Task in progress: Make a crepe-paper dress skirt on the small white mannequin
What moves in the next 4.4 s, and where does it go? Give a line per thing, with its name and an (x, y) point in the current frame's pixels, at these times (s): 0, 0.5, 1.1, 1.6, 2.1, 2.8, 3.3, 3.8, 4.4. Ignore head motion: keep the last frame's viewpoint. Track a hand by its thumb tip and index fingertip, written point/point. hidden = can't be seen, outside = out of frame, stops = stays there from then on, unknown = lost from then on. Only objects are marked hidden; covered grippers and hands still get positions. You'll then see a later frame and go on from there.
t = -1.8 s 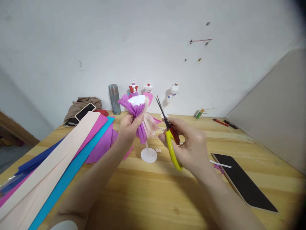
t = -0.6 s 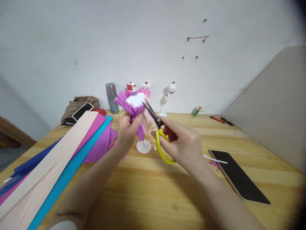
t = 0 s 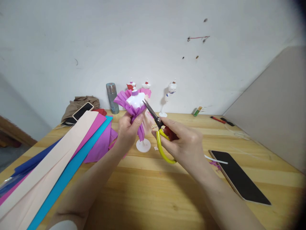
scissors with red and yellow handles: (159, 123) (159, 123) (164, 122) (168, 120) (161, 123) (153, 127) (154, 126) (155, 125) (152, 126)
left hand: (142, 114)/(140, 121) (142, 114)/(140, 121) (141, 111)/(141, 114) (142, 110)/(143, 113) (143, 114)/(143, 114) (141, 113)/(139, 117) (139, 112)/(137, 116) (137, 110)/(136, 115) (143, 112)/(140, 117)
right hand: (157, 130)/(154, 119) (158, 130)/(155, 120) (159, 129)/(158, 126) (162, 127)/(161, 121) (162, 134)/(158, 119) (155, 137)/(150, 121) (154, 137)/(149, 123) (152, 135)/(149, 122) (152, 136)/(148, 120)

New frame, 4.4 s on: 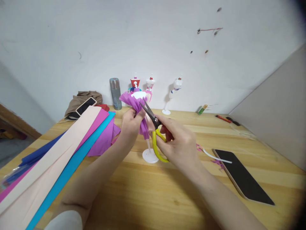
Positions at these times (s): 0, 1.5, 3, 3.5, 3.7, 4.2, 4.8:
scissors with red and yellow handles: (156, 122) (158, 120) (165, 119) (168, 116) (165, 116) (155, 121) (154, 122)
right hand: (157, 132)/(153, 116) (157, 128)/(154, 115) (160, 125)/(158, 116) (160, 123)/(161, 113) (159, 125)/(161, 111) (156, 132)/(154, 112) (157, 133)/(153, 114)

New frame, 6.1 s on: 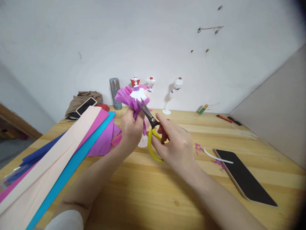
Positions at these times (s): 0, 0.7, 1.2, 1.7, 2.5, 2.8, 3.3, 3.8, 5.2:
scissors with red and yellow handles: (153, 121) (153, 122) (153, 121) (153, 122) (154, 121) (153, 122) (155, 121) (156, 122) (154, 133)
right hand: (156, 131)/(153, 116) (156, 131)/(153, 118) (156, 130)/(152, 118) (156, 130)/(151, 119) (155, 130)/(151, 119) (157, 133)/(152, 122) (158, 132)/(154, 120) (157, 132)/(154, 118) (178, 132)/(146, 148)

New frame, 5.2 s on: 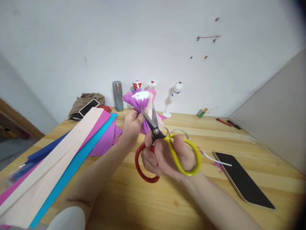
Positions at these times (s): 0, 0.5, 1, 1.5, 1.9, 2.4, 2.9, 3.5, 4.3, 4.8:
scissors with red and yellow handles: (156, 132) (144, 135) (150, 129) (151, 128) (153, 126) (153, 126) (153, 126) (153, 127) (153, 127) (159, 123)
right hand: (178, 132)/(148, 146) (160, 137)/(127, 151) (170, 129)/(133, 138) (171, 128)/(137, 138) (166, 127)/(141, 138) (171, 127)/(143, 137) (171, 128)/(144, 137) (171, 128)/(144, 138) (171, 129)/(143, 140) (180, 124)/(148, 139)

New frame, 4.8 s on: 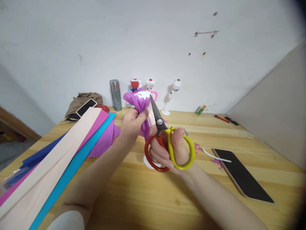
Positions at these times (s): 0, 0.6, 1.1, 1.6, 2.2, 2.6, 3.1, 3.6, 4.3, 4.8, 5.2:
small white mannequin with purple and pink crepe-paper dress: (143, 113) (141, 112) (141, 112) (143, 112) (144, 113) (143, 112) (143, 112) (143, 113) (141, 113) (146, 124) (152, 128)
scissors with red and yellow handles: (160, 123) (150, 130) (151, 133) (152, 130) (153, 130) (153, 130) (152, 130) (152, 131) (160, 132) (190, 107) (190, 113)
right hand: (182, 123)/(148, 140) (165, 133)/(138, 143) (166, 137)/(137, 145) (169, 134)/(134, 141) (171, 133)/(138, 142) (172, 136)/(140, 145) (168, 137)/(139, 141) (169, 137)/(137, 143) (182, 134)/(146, 150) (186, 119)/(177, 104) (239, 73)/(205, 113)

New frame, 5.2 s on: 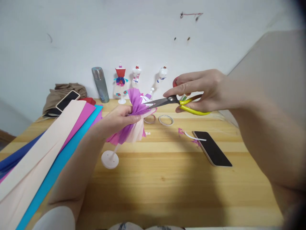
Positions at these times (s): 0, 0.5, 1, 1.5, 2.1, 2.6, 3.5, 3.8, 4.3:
small white mannequin with purple and pink crepe-paper dress: (137, 117) (141, 122) stops
scissors with red and yellow handles: (172, 100) (168, 105) (170, 107) (169, 107) (171, 107) (171, 107) (172, 108) (172, 108) (179, 99)
left hand: (143, 118)/(139, 120) (148, 123)/(143, 126) (149, 125)/(140, 128) (149, 124)/(145, 127) (150, 125)/(144, 127) (150, 125)/(145, 127) (149, 125)/(140, 128) (148, 124)/(139, 128) (148, 124)/(143, 126)
right hand: (214, 56)/(185, 99) (172, 112)/(160, 105) (176, 111)/(162, 107) (175, 112)/(161, 105) (176, 113)/(163, 106) (178, 112)/(164, 106) (179, 109)/(164, 107) (178, 109)/(165, 108) (183, 107)/(173, 101)

